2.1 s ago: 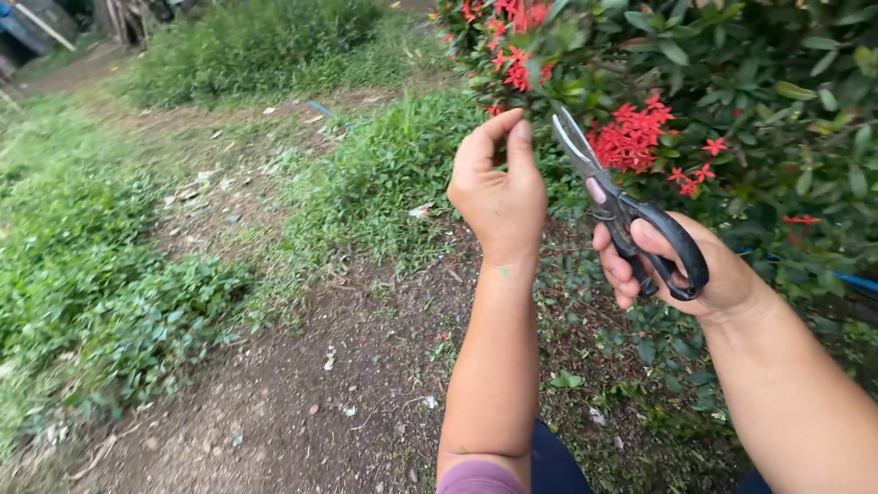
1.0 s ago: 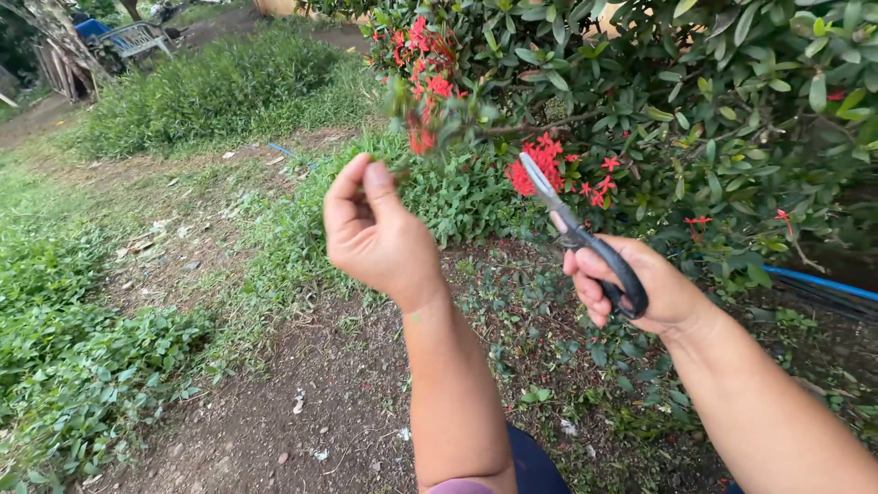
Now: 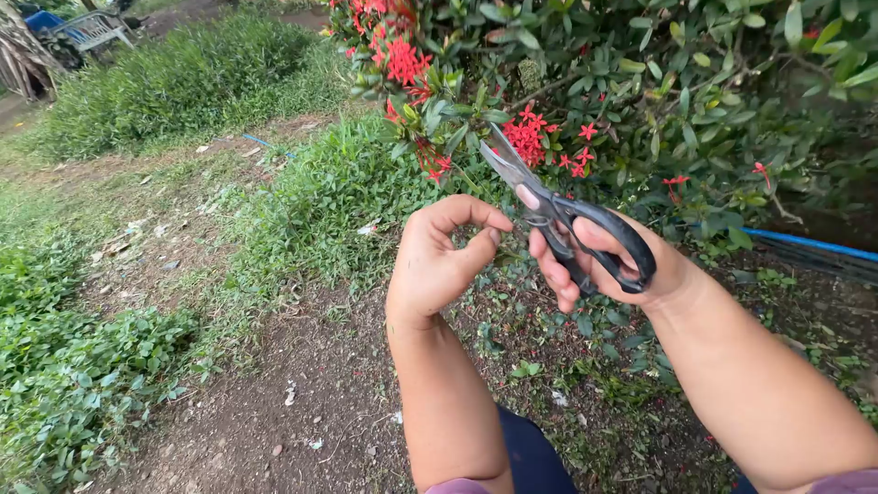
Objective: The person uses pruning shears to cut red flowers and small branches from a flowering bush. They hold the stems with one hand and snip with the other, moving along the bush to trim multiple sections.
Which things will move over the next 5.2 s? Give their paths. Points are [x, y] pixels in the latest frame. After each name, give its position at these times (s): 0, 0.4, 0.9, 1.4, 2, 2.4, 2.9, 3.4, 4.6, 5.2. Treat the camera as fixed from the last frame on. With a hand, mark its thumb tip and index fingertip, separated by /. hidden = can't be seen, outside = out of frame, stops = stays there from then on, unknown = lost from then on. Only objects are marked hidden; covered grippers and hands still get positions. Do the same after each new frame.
black-handled pruning shears: [553, 210] [537, 216] [550, 244] [538, 251] [580, 327] [674, 278] [821, 263] outside [831, 246] [851, 251]
leafy sprig with red flowers: [442, 137] [442, 137] [459, 217] [446, 227] [363, 235] [587, 254] hidden hidden hidden hidden
left hand: [493, 237]/[502, 229] [497, 228]/[467, 192] [479, 204]/[475, 202] [461, 215]/[460, 205] [376, 222]/[376, 209] [583, 225]/[547, 169] [776, 213]/[758, 148] [790, 170]/[785, 160] [814, 176]/[805, 170] [805, 136]/[795, 134]
right hand: [587, 226]/[539, 247] [543, 239]/[529, 254] [549, 268]/[537, 275] [531, 277]/[537, 284] [578, 360]/[592, 360] [668, 309]/[654, 307] [829, 296]/[777, 290] outside/[833, 304] [808, 276]/[833, 284] [810, 285]/[860, 293]

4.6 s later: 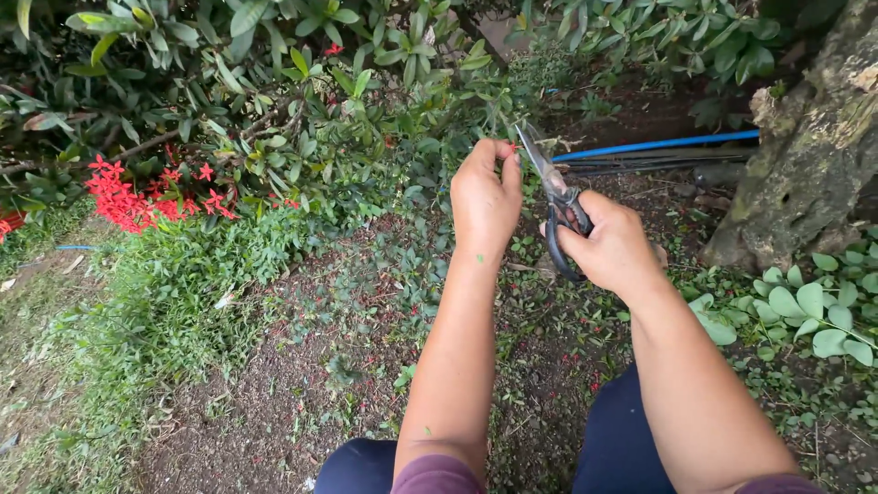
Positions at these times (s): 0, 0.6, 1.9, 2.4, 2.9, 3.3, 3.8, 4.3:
black-handled pruning shears: [560, 198] [568, 199] [491, 255] [437, 270] [309, 268] [245, 214] [218, 175] [212, 157]
left hand: [514, 153]/[507, 151] [491, 126]/[486, 125] [431, 226]/[420, 205] [365, 270]/[349, 251] [310, 276]/[292, 257] [141, 225]/[103, 217] [102, 167]/[101, 165] [90, 150]/[98, 154]
right hand: [556, 228]/[575, 226] [555, 238]/[588, 229] [491, 283]/[495, 284] [439, 297]/[437, 298] [318, 291]/[316, 294] [256, 225]/[264, 247] [229, 182]/[245, 208] [217, 174]/[250, 188]

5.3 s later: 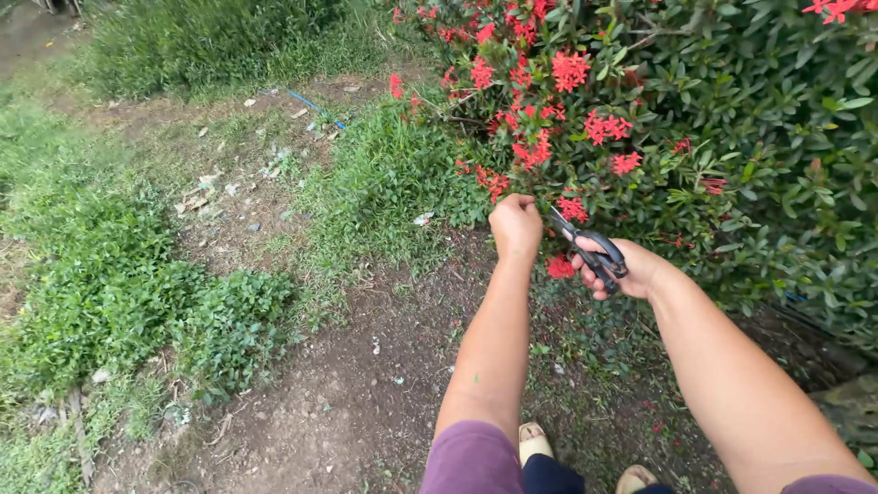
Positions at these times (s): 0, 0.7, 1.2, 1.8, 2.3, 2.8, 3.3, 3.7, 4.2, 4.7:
black-handled pruning shears: [583, 244] [560, 231] [562, 216] [534, 223] [573, 240] [542, 251] [475, 127] [481, 114] [494, 144] [502, 147]
left hand: [528, 203]/[528, 199] [516, 210]/[511, 206] [507, 192]/[506, 187] [497, 189]/[495, 184] [495, 164]/[489, 150] [478, 92]/[449, 48] [446, 74]/[439, 52] [442, 79]/[443, 69] [453, 77]/[455, 63] [464, 76]/[467, 66]
right hand: [583, 239]/[579, 265] [556, 236]/[563, 252] [566, 213]/[566, 236] [532, 231]/[544, 246] [556, 249]/[575, 272] [529, 268]/[544, 275] [485, 130]/[466, 155] [491, 115]/[474, 141] [497, 150]/[487, 169] [492, 153]/[498, 171]

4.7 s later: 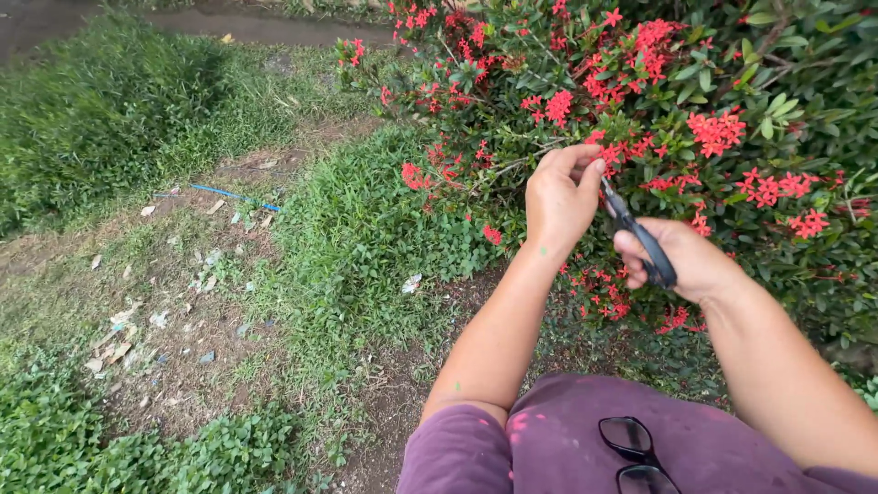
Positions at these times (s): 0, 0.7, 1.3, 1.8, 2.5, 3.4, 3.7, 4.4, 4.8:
black-handled pruning shears: [627, 224] [605, 184] [595, 126] [592, 142] [592, 144] [604, 96] [601, 99] [596, 111] [591, 109]
left hand: [600, 162]/[596, 150] [559, 167]/[548, 144] [549, 171]/[540, 149] [544, 70]/[516, 56] [526, 61]/[524, 52] [571, 4]/outside [567, 14]/[562, 2] [550, 15]/outside [560, 1]/outside
right hand: [620, 234]/[624, 250] [615, 195]/[592, 213] [598, 130]/[579, 151] [588, 157]/[580, 167] [584, 161]/[583, 172] [616, 99]/[587, 126] [596, 117]/[588, 129] [603, 119]/[585, 141] [602, 113]/[580, 140]

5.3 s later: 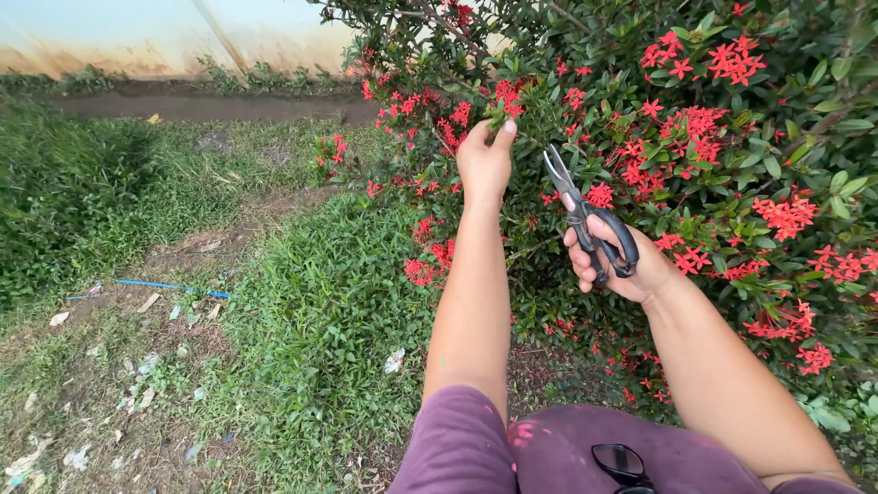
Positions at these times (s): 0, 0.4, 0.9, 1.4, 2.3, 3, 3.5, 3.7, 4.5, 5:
black-handled pruning shears: [580, 211] [569, 215] [558, 211] [573, 218] [564, 224] [545, 226] [547, 251] [571, 239] [561, 205] [590, 199]
left hand: [511, 124]/[504, 121] [503, 148]/[500, 142] [504, 157]/[498, 155] [502, 163]/[499, 158] [501, 138]/[499, 135] [500, 159]/[489, 149] [497, 140]/[495, 138] [494, 143]/[490, 141] [513, 154]/[512, 151] [529, 124]/[503, 109]
right hand: [595, 217]/[572, 241] [580, 221]/[563, 243] [558, 221]/[552, 237] [585, 223]/[568, 246] [576, 230]/[557, 250] [544, 241]/[544, 254] [548, 267]/[552, 278] [592, 249]/[567, 270] [573, 209]/[556, 232] [607, 202]/[580, 229]

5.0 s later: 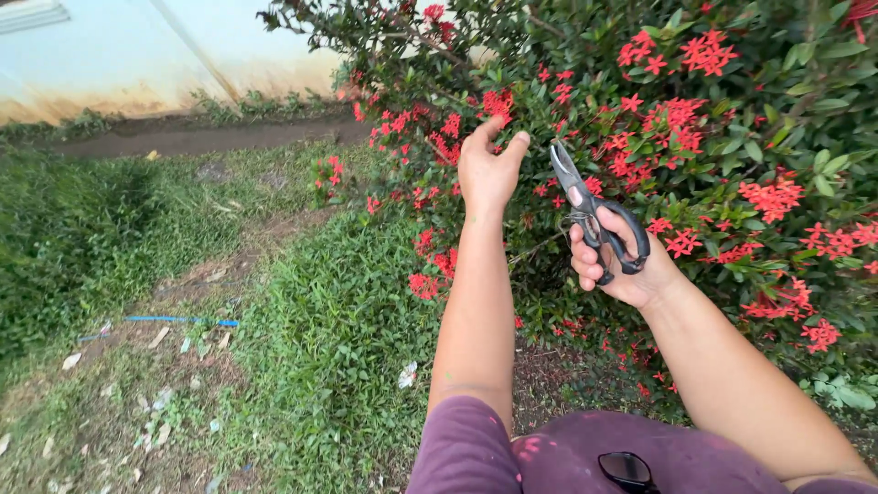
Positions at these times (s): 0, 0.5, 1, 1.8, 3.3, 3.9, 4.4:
black-handled pruning shears: [587, 207] [590, 196] [583, 194] [576, 202] [555, 264] [513, 241] [482, 227]
left hand: [520, 137]/[494, 124] [530, 110]/[520, 103] [531, 135]/[529, 128] [525, 164]/[524, 156] [488, 227]/[465, 208] [470, 192]/[451, 164] [447, 185]/[444, 179]
right hand: [604, 209]/[580, 236] [614, 194]/[579, 226] [596, 199]/[573, 225] [589, 206]/[570, 232] [570, 262]/[553, 292] [529, 236]/[510, 269] [500, 221]/[476, 254]

